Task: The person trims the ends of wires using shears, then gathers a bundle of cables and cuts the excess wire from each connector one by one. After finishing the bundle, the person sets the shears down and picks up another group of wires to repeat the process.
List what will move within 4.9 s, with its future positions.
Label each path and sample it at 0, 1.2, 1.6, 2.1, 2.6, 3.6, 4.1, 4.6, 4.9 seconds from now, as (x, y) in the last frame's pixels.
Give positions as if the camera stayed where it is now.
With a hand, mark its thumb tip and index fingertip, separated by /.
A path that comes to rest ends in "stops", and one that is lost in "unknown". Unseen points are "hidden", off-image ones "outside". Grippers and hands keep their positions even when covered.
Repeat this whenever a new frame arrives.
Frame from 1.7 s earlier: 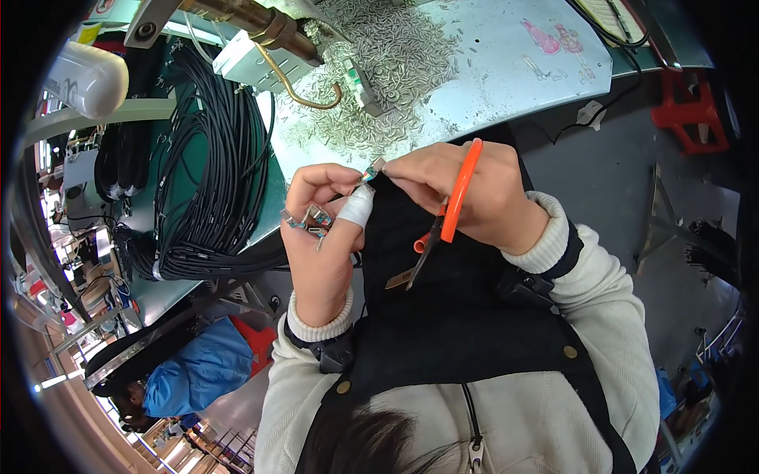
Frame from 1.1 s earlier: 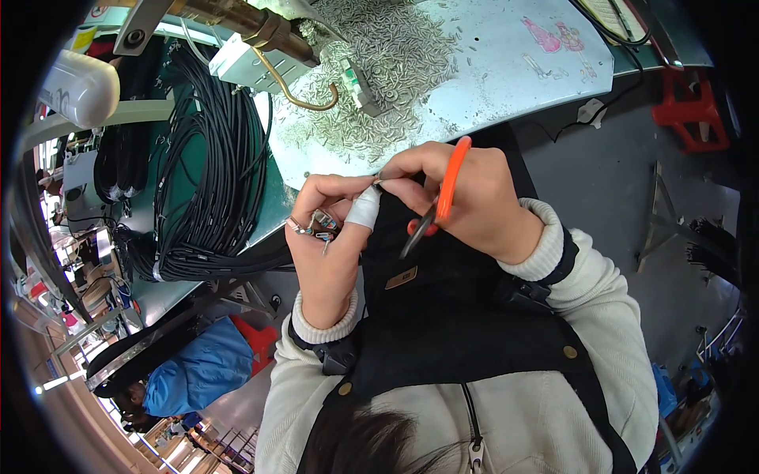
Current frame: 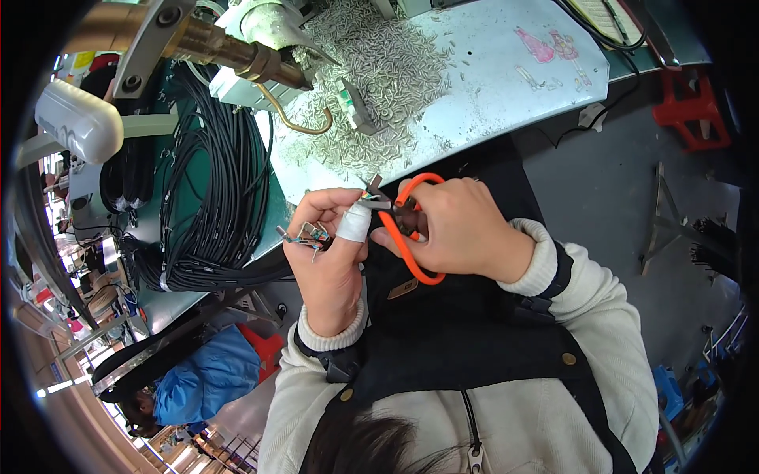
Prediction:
orange-handled shears: (406, 219) (371, 81) (389, 91) (665, 309) (662, 436) (657, 431) (661, 422) (662, 375) (440, 207)
small bunch of black cables with connectors: (326, 237) (312, 162) (312, 173) (320, 242) (358, 248) (352, 251) (352, 252) (349, 253) (358, 251)
left hand: (362, 208)/(354, 196) (324, 126)/(314, 126) (329, 139)/(327, 123) (317, 210)/(334, 192) (382, 237)/(390, 217) (374, 226)/(397, 213) (386, 224)/(385, 204) (384, 223)/(381, 201) (388, 221)/(385, 207)
right hand: (389, 234)/(415, 213) (352, 96)/(368, 99) (359, 106)/(370, 114) (602, 207)/(595, 213) (630, 270)/(635, 309) (605, 269)/(623, 307) (581, 291)/(596, 315) (478, 318)/(479, 311) (401, 208)/(408, 191)

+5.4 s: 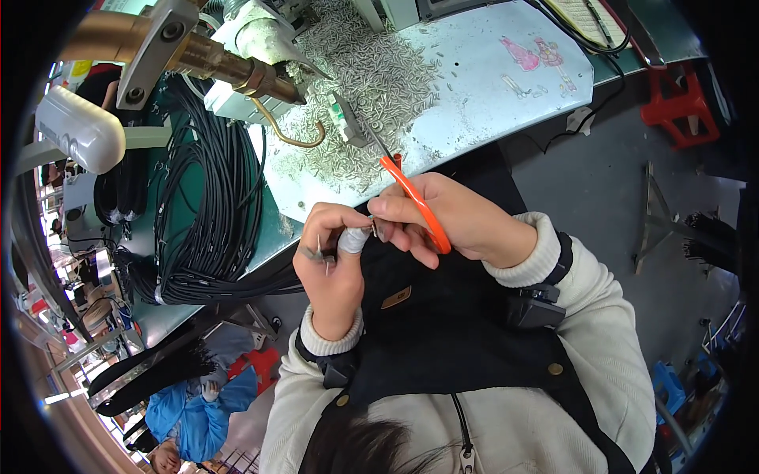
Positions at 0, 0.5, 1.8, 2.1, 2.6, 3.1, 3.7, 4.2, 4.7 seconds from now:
orange-handled shears: (403, 187) (401, 194) (408, 227) (400, 228) (375, 94) (363, 88) (385, 104) (393, 227) (403, 180)
small bunch of black cables with connectors: (333, 249) (331, 245) (325, 246) (319, 238) (311, 173) (300, 172) (298, 181) (346, 250) (325, 251)
left hand: (364, 226)/(360, 218) (356, 219)/(348, 212) (359, 220)/(351, 207) (350, 212)/(343, 198) (314, 133)/(319, 128) (311, 139)/(308, 141) (317, 159)/(321, 145) (394, 244)/(406, 224) (362, 226)/(349, 218)
right hand: (374, 196)/(395, 237) (371, 216)/(378, 235) (388, 247)/(411, 218) (385, 237)/(404, 222) (348, 116)/(362, 121) (340, 113)/(353, 118) (354, 123)/(362, 125) (370, 238)/(356, 216) (366, 214)/(380, 230)

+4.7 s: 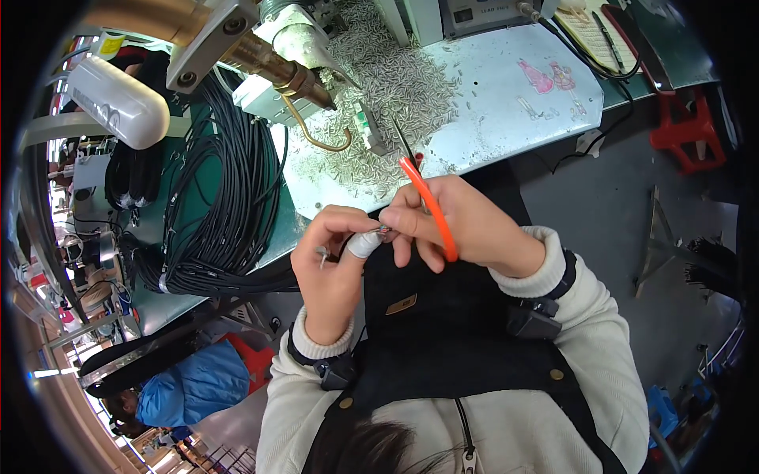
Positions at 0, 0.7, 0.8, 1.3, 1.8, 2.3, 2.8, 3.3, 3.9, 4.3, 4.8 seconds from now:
orange-handled shears: (421, 190) (420, 264) (429, 274) (447, 227) (405, 242) (410, 114) (388, 102) (408, 119) (415, 178) (402, 252) (405, 261)
small bunch of black cables with connectors: (340, 251) (337, 250) (337, 252) (340, 255) (331, 250) (332, 176) (327, 178) (329, 179) (350, 235) (349, 241) (351, 251)
left hand: (377, 230)/(366, 222) (378, 244)/(372, 229) (377, 250)/(372, 233) (376, 234)/(364, 218) (362, 227)/(350, 213) (343, 137)/(343, 130) (337, 145)/(328, 148) (342, 162)/(342, 143) (374, 217)/(359, 197) (360, 229)/(357, 217) (368, 237)/(360, 220)
right hand: (383, 220)/(395, 236) (412, 233)/(391, 221) (420, 233)/(398, 224) (391, 243)/(396, 219) (392, 256)/(417, 240) (383, 129)/(397, 132) (366, 124)/(380, 125) (379, 138)/(392, 138) (386, 207)/(402, 215) (382, 223)/(383, 207) (399, 224)/(388, 214)

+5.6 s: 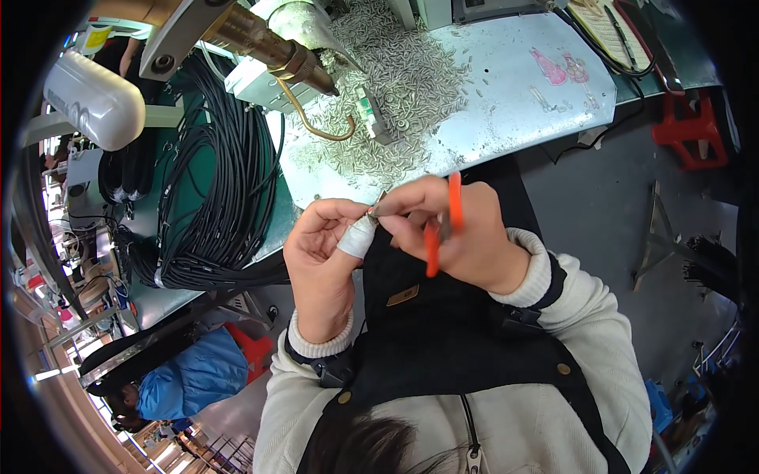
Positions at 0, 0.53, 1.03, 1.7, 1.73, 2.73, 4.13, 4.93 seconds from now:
orange-handled shears: (444, 225) (411, 230) (434, 166) (390, 88) (390, 87) (426, 234) (370, 272) (399, 280)
small bunch of black cables with connectors: (352, 241) (352, 237) (340, 177) (332, 168) (331, 168) (345, 258) hidden hidden
left hand: (367, 218)/(358, 205) (361, 213)/(353, 204) (344, 144)/(351, 130) (341, 132)/(335, 133) (341, 133)/(334, 133) (377, 250)/(387, 224) (377, 279)/(371, 271) (211, 206)/(198, 193)
right hand: (395, 223)/(389, 207) (391, 248)/(416, 224) (395, 174)/(411, 180) (366, 106)/(382, 116) (366, 106)/(382, 116) (399, 246)/(414, 289) (415, 211)/(359, 288) (390, 322)/(376, 309)

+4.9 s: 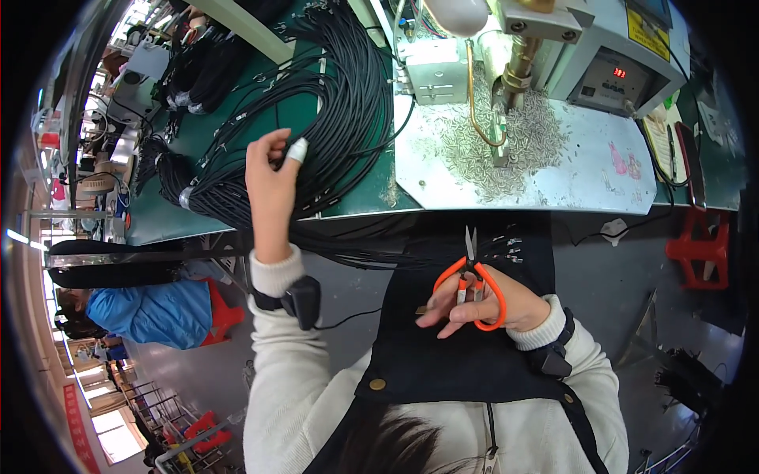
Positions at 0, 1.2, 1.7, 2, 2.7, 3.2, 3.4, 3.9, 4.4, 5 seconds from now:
orange-handled shears: (470, 282) (453, 258) (426, 245) (357, 233) (299, 193) (323, 178) (320, 153) (318, 134) (320, 127) (228, 247)
large bundle of black cables with connectors: (318, 136) (294, 107) (282, 109) (290, 111) (224, 143) (170, 230) (181, 239) (170, 260) (171, 278) (188, 269)
left hand: (299, 149)/(291, 132) (321, 96)/(321, 90) (311, 87)/(317, 87) (313, 90)/(317, 86) (226, 88)/(247, 103) (114, 237)/(122, 233) (131, 234)/(134, 214) (130, 295)/(120, 261) (145, 295)/(129, 272) (183, 262)/(168, 234)
right hand: (455, 315)/(433, 304) (426, 280)/(412, 288) (385, 261)/(374, 258) (357, 226)/(335, 203) (317, 183)/(300, 161) (336, 173)/(327, 151) (322, 169)/(321, 152) (315, 142)/(331, 127) (316, 134)/(333, 119) (226, 258)/(226, 238)

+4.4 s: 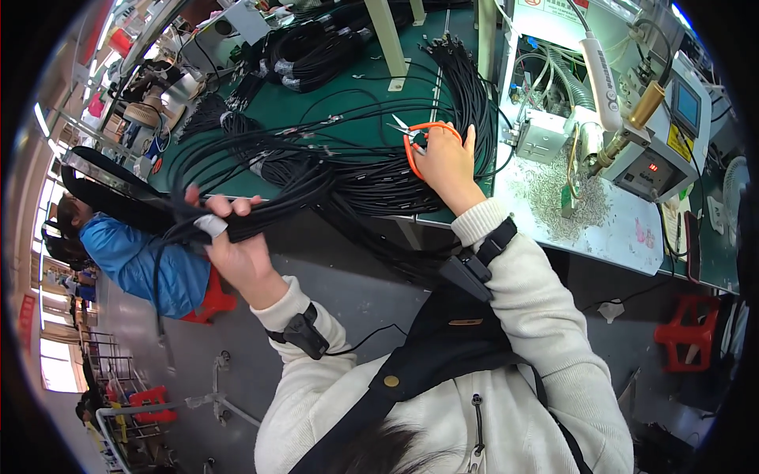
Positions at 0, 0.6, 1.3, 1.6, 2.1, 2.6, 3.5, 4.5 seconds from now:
orange-handled shears: (421, 142) (328, 209) (365, 198) (400, 146) (417, 148) (406, 256) (462, 259) (493, 267)
large bundle of black cables with connectors: (255, 213) (300, 206) (291, 169) (309, 191) (209, 212) (345, 216) (421, 234) (427, 245)
left hand: (205, 221)/(191, 190) (281, 202)/(264, 171) (230, 115)/(248, 103) (269, 117)/(288, 110) (104, 208)/(101, 183) (311, 173)/(317, 147) (453, 241)/(440, 186) (397, 190)/(430, 176)
right hand: (417, 147)/(434, 140) (321, 219)/(327, 200) (351, 210)/(363, 193) (390, 158)/(399, 153) (413, 154)/(428, 151) (375, 263)/(378, 257) (439, 264)/(446, 240) (463, 258)/(458, 249)

